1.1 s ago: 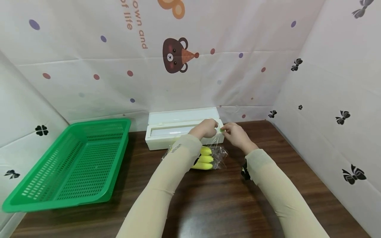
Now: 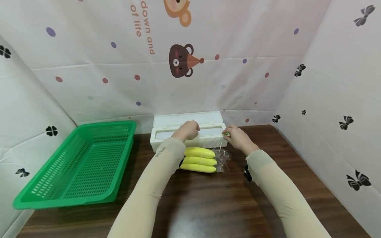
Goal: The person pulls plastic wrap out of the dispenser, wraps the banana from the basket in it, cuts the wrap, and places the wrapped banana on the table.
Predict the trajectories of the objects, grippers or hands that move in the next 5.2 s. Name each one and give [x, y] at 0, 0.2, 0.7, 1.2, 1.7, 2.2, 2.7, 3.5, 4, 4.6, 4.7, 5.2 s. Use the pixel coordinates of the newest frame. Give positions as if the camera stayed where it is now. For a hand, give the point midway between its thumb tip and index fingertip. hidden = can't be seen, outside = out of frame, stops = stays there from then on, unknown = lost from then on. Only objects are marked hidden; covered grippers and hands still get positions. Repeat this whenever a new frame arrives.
left hand: [199, 132] [196, 132] [189, 134] [178, 138] [174, 138] [172, 140] [169, 143] [163, 150] [165, 157] [167, 160] stops
right hand: [224, 136] [224, 137] [224, 137] [224, 137] [224, 138] [225, 138] [224, 139] [222, 142] [222, 147] [221, 153] stops

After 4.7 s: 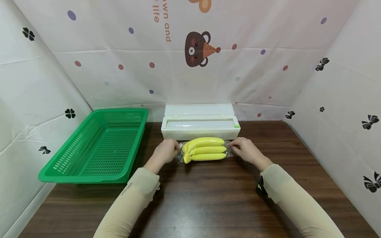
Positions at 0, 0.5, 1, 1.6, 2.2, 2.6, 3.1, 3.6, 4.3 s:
sheet of clear plastic wrap: [205, 149] [205, 149] [204, 149] [205, 150] [204, 152] [204, 155] [204, 157] [204, 157] [205, 151]
left hand: [179, 151] [178, 150] [185, 146] [193, 149] [193, 158] [191, 162] [190, 160] [190, 156] [192, 157]
right hand: [232, 147] [232, 146] [223, 139] [213, 142] [213, 144] [211, 145] [212, 145] [207, 147] [188, 160]

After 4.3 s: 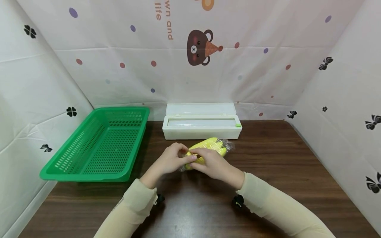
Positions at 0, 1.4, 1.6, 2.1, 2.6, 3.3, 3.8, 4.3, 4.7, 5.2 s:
left hand: [193, 156] [193, 170] [193, 166] [194, 163] [198, 174] [196, 171] [195, 168] [197, 170] [196, 167] [194, 171]
right hand: [190, 159] [201, 156] [201, 157] [201, 158] [201, 157] [200, 158] [197, 160] stops

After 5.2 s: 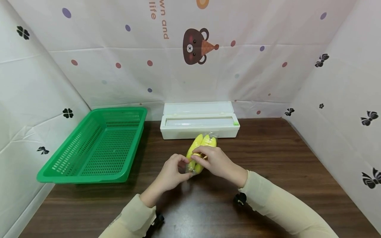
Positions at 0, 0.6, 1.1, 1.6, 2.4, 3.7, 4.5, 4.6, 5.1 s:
left hand: [192, 170] [192, 167] [195, 166] [191, 164] [185, 163] [181, 153] [187, 160] [191, 163] [204, 170]
right hand: [193, 158] [193, 155] [192, 154] [194, 151] [204, 153] [208, 149] [212, 150] stops

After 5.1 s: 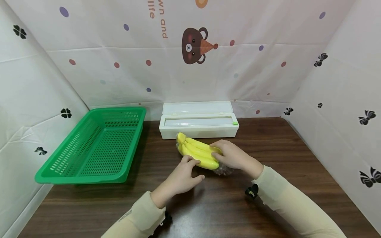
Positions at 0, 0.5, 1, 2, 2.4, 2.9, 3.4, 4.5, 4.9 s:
left hand: [203, 170] [204, 171] [201, 172] [196, 173] [197, 172] [198, 175] [197, 180] [200, 175] [198, 171]
right hand: [212, 151] [212, 153] [213, 158] [210, 169] [211, 170] [211, 175] [209, 189] [208, 183] [207, 168]

